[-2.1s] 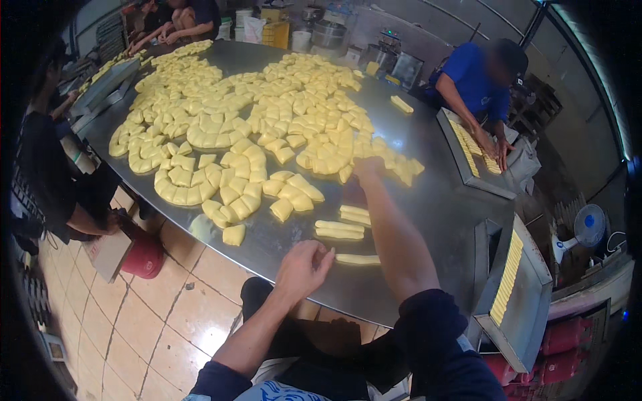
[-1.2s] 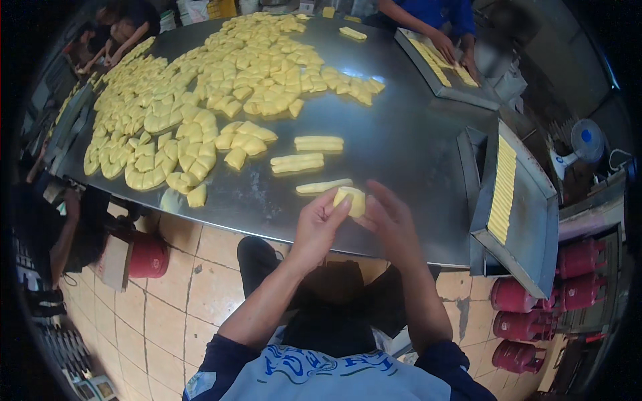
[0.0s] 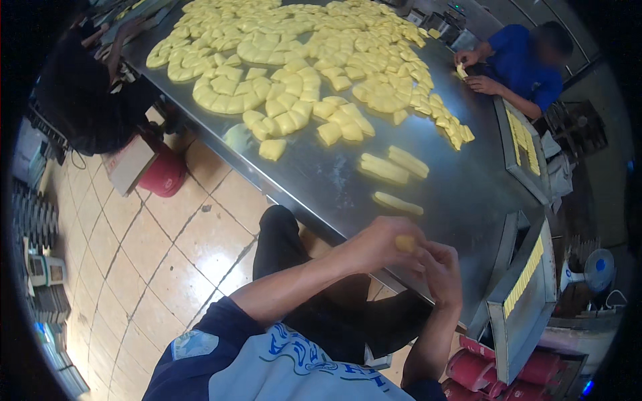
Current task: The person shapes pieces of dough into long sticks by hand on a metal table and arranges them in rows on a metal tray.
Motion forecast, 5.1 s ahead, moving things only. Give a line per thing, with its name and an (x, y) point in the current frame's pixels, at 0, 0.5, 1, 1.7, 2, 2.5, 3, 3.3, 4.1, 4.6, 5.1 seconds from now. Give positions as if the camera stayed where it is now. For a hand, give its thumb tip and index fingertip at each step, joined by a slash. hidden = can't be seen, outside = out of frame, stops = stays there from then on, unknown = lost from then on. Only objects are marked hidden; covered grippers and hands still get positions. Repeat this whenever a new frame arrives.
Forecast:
yellow dough piece: (405, 244) (328, 175) (361, 212) (424, 250) (423, 252) (397, 253) (394, 249) (393, 249) (391, 245) stops
left hand: (417, 261)/(419, 241) (355, 186)/(347, 171) (356, 210)/(356, 190) (415, 244)/(416, 230) (420, 255)/(421, 237) (401, 247)/(391, 227) (386, 247)/(369, 220) (387, 245)/(368, 220) (386, 241)/(362, 214) (378, 236)/(358, 213) (386, 238)/(364, 209)
right hand: (418, 247)/(410, 250) (402, 197)/(397, 194) (380, 207)/(377, 200) (427, 255)/(436, 242) (433, 256)/(434, 249) (406, 246)/(419, 230) (409, 255)/(416, 257) (409, 251)/(436, 228) (408, 253)/(432, 228) (413, 244)/(443, 220) (394, 239)/(428, 208)

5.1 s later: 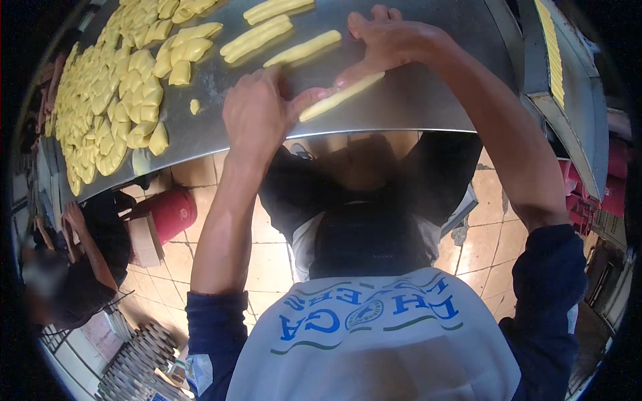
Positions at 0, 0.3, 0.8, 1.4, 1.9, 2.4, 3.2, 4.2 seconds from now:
yellow dough piece: (342, 96) (340, 92) (335, 84) (335, 86) (336, 85) outside outside outside
yellow dough stick: (302, 49) (302, 49) (302, 49) (311, 61) (330, 73) outside outside outside
yellow dough piece: hidden hidden hidden hidden hidden hidden outside (368, 52)
left hand: (327, 98)/(278, 92) (325, 94)/(278, 90) (316, 85)/(277, 79) (285, 83)/(278, 71) (308, 97)/(293, 75) (272, 67)/(257, 70) (265, 69)/(259, 78) (355, 54)/(349, 46)
right hand: (338, 91)/(360, 26) (349, 81)/(360, 34) (356, 67)/(373, 31) (352, 48)/(342, 38) (373, 72)/(364, 60) outside outside (383, 48)/(373, 35)

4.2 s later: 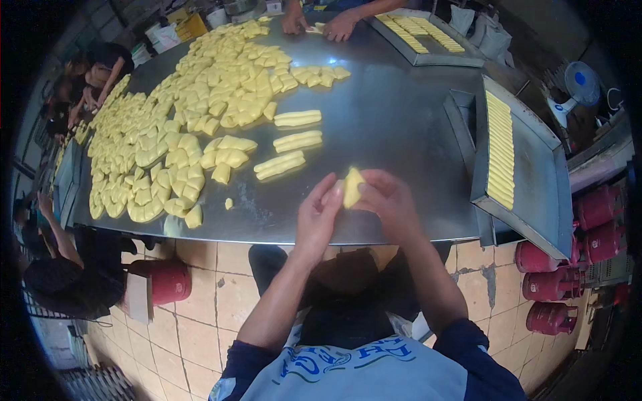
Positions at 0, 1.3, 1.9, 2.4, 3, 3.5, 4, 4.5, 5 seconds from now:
yellow dough piece: (352, 187) (340, 196) (343, 222) (339, 223) (339, 218) (341, 218) (339, 217) stops
left hand: (343, 190)/(341, 181) (342, 196)/(340, 188) (340, 213)/(326, 198) (334, 224)/(304, 206) (314, 208)/(288, 202) (321, 218)/(290, 206) (325, 219)/(297, 200) (325, 222)/(296, 206) (325, 213)/(298, 203)
right hand: (361, 186)/(357, 174) (355, 195)/(352, 182) (345, 217)/(343, 185) (348, 224)/(358, 170) (365, 209)/(376, 201) (366, 206)/(377, 175) (354, 209)/(376, 155) (359, 210)/(368, 165) (344, 205)/(364, 159)

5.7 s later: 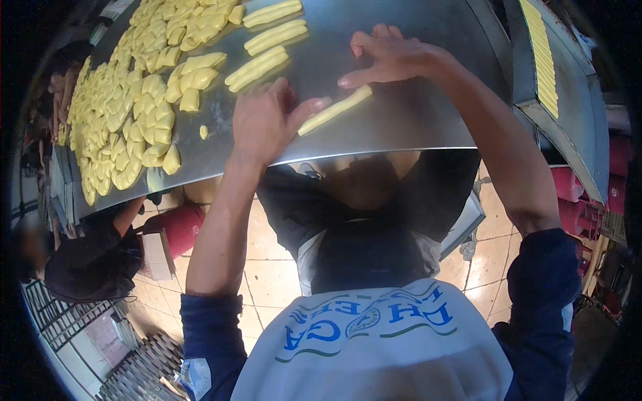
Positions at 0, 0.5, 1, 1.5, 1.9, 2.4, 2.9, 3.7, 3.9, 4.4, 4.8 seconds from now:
yellow dough piece: (335, 110) (334, 107) (303, 75) stops
yellow dough piece: hidden hidden hidden outside outside (364, 86) (362, 101) (359, 132) (358, 128) (356, 134) (352, 128)
left hand: (326, 108)/(286, 105) (316, 130)/(307, 116) (276, 103)/(261, 84) (266, 98)/(257, 97) (261, 96)/(250, 90) (333, 76)/(357, 69) (348, 96)/(352, 85) (355, 120)/(335, 110) (338, 132)/(302, 113) (344, 135)/(300, 118) (334, 128)/(292, 115)
right hand: (351, 91)/(361, 55) (359, 94)/(358, 81) (353, 29)/(342, 22) outside (325, 2)/outside (370, 87)/(367, 63) (371, 98)/(365, 76) (364, 119)/(365, 93) (382, 119)/(393, 65) (362, 124)/(374, 62) (369, 109)/(385, 54)

